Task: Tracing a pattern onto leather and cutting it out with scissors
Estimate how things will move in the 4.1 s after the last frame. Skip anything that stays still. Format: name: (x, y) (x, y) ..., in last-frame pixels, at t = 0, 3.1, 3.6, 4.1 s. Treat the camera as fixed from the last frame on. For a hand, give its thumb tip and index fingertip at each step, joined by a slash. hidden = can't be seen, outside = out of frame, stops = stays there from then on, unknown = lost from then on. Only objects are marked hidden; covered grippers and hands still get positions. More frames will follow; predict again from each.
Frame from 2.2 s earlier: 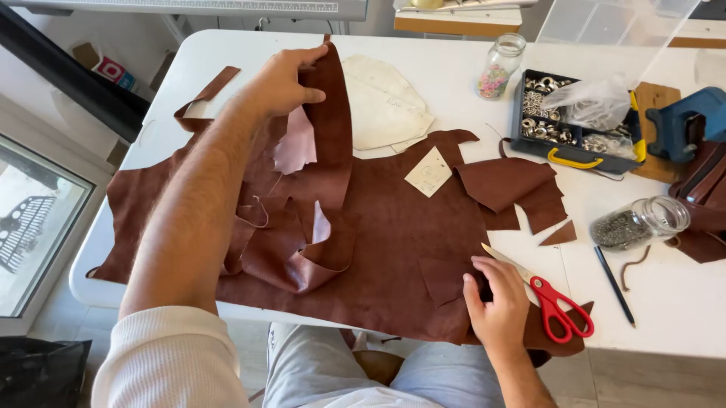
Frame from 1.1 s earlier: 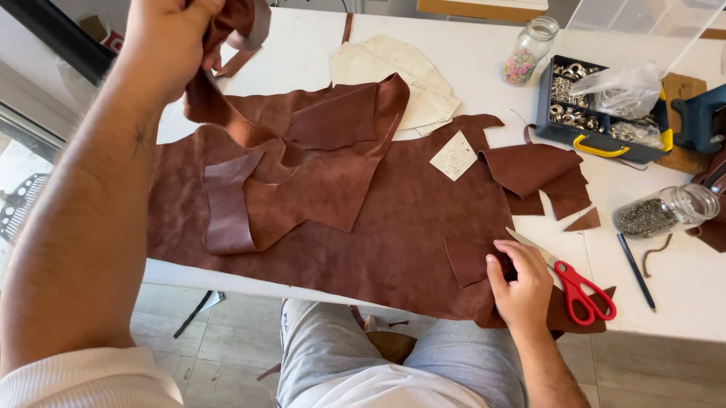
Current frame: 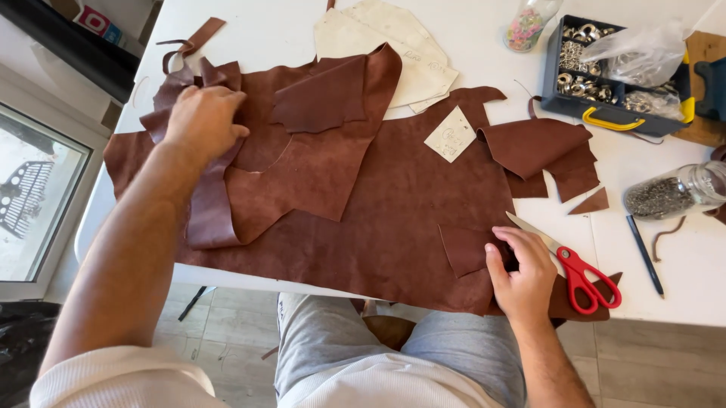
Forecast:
small crumpled brown leather scrap: (191, 100) (121, 156) stops
long irregular brown leather piece: (301, 159) (318, 77) (364, 82) (292, 174)
right hand: (488, 241)/(494, 234) (467, 132)/(463, 133) (475, 108)/(474, 108) (430, 224)/(433, 229)

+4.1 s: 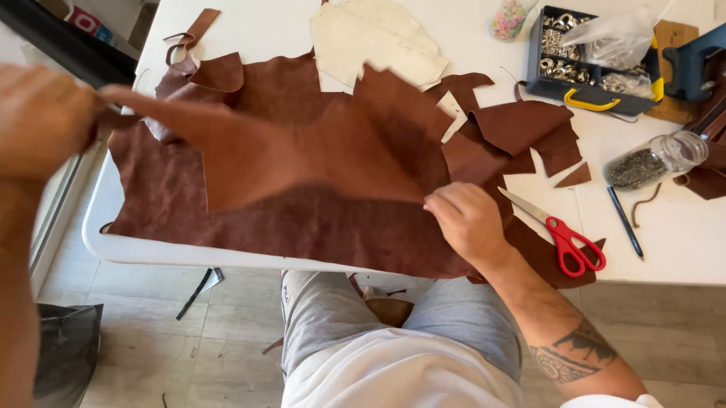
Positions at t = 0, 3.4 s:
long irregular brown leather piece: (301, 153) (298, 96)
right hand: (428, 198)/(431, 203) (522, 179)/(519, 181)

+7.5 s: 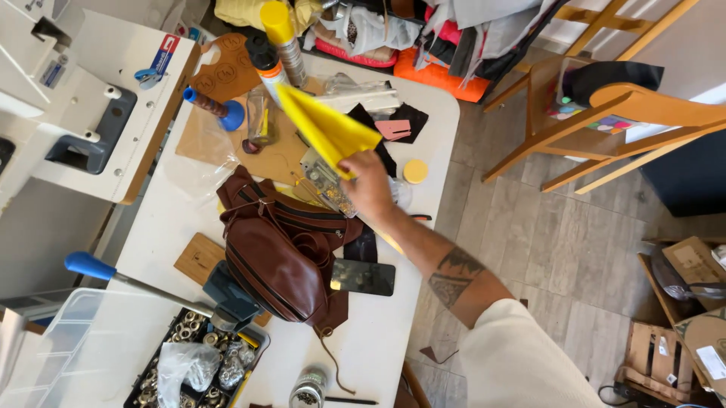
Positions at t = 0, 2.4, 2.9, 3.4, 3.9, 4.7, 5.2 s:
yellow sheet: (329, 127) (325, 111) stops
brown leather zippered bag: (278, 255) (280, 229) (303, 98) (322, 94) (392, 120) (373, 144) (346, 170)
right hand: (341, 176)/(337, 168) (281, 234)/(291, 225) (257, 103)/(271, 99) (285, 113)/(300, 108) (386, 113)/(402, 95) (374, 113)/(375, 98) (334, 161)/(329, 152)

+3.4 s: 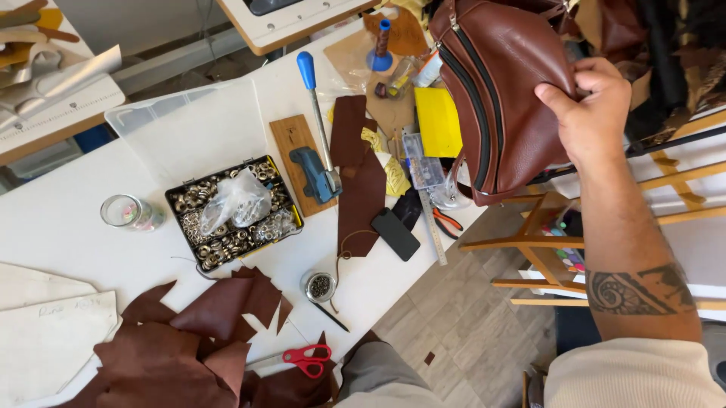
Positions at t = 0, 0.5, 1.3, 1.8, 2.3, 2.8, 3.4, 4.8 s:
brown leather zippered bag: (501, 96) (503, 147) (455, 156) (407, 162) (403, 148) (423, 139) (423, 139) hidden
cream half-moon pattern template: hidden hidden hidden hidden (398, 178) (355, 337) outside outside
left hand: (228, 390)/(231, 379) (390, 199)/(402, 185) (389, 167)/(385, 171) (415, 135)/(411, 142) (371, 191)/(373, 186) (315, 399)/(311, 395) outside outside
right hand: (538, 87)/(554, 90) (560, 132)/(573, 130) (516, 131)/(524, 124) (443, 145)/(445, 136) (452, 138)/(452, 121) (360, 271)/(352, 268) (244, 398)/(247, 391) outside

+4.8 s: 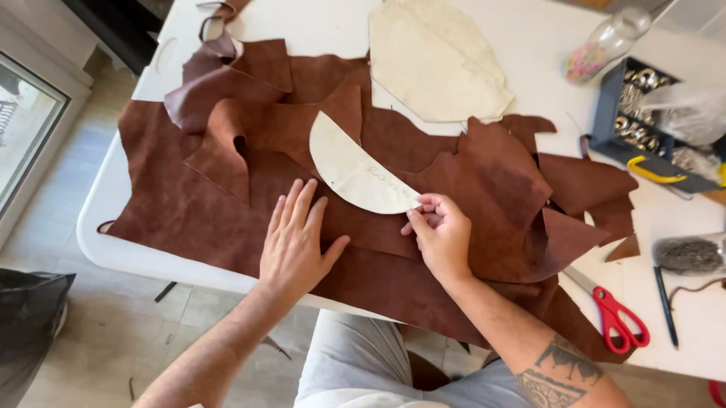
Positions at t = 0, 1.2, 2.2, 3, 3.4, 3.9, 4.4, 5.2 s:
long irregular brown leather piece: (397, 198) (397, 198) (397, 198) (397, 198) (397, 198) (386, 204) (398, 172) (406, 165)
cream half-moon pattern template: (357, 172) (354, 170) (371, 189) (468, 256) (621, 253) (589, 271) (582, 322) (581, 328)
left hand: (349, 239)/(324, 201) (348, 235)/(335, 198) (334, 191)/(321, 167) (432, 313)/(424, 306) (344, 252)/(326, 205) (342, 229)/(344, 229) (387, 150)/(379, 155) (383, 113)/(371, 112)
right hand: (412, 211)/(416, 202) (399, 231)/(398, 216) (400, 242)/(419, 181) (499, 305)/(484, 282) (604, 271)/(602, 255) (582, 293)/(581, 286) (575, 338)/(566, 333) (577, 350)/(567, 342)

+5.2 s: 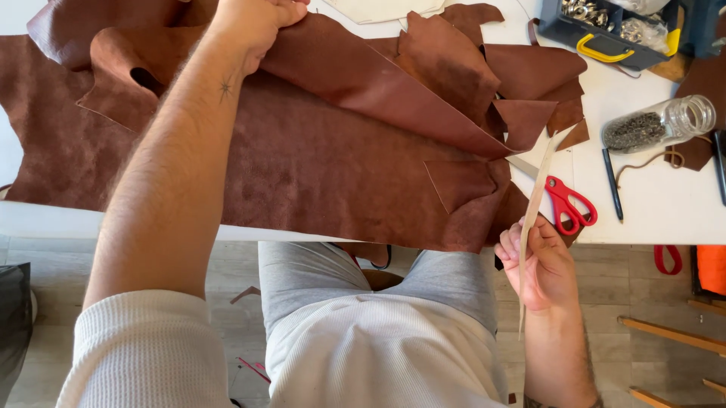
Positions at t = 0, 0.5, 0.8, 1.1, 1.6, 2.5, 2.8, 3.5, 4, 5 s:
long irregular brown leather piece: (352, 79) (333, 129) (310, 115) (323, 107) stops
cream half-moon pattern template: (533, 210) (521, 216) (398, 137) (326, 144) (326, 150) (324, 152) (332, 150) stops
black pen: (613, 184) (613, 184) (613, 184) (613, 184) (613, 184) (613, 184) (613, 184) (613, 184) (652, 176) (403, 189)
left hand: (305, 8)/(292, 8) (258, 153)/(262, 145) (241, 149)/(237, 125) (244, 88)/(218, 55) (234, 99)/(249, 87) (221, 87)/(228, 84) (222, 87)/(229, 84) (257, 138)/(247, 106) (294, 179)/(269, 114) (285, 181)/(252, 120)
right hand: (530, 232)/(522, 227) (526, 218)/(519, 215) (425, 121)/(427, 113) (336, 117)/(334, 107) (335, 127)/(335, 118) (334, 128)/(338, 122) (373, 128)/(373, 107) (588, 182)/(603, 168) (645, 204)/(649, 189) (385, 179)/(418, 186)

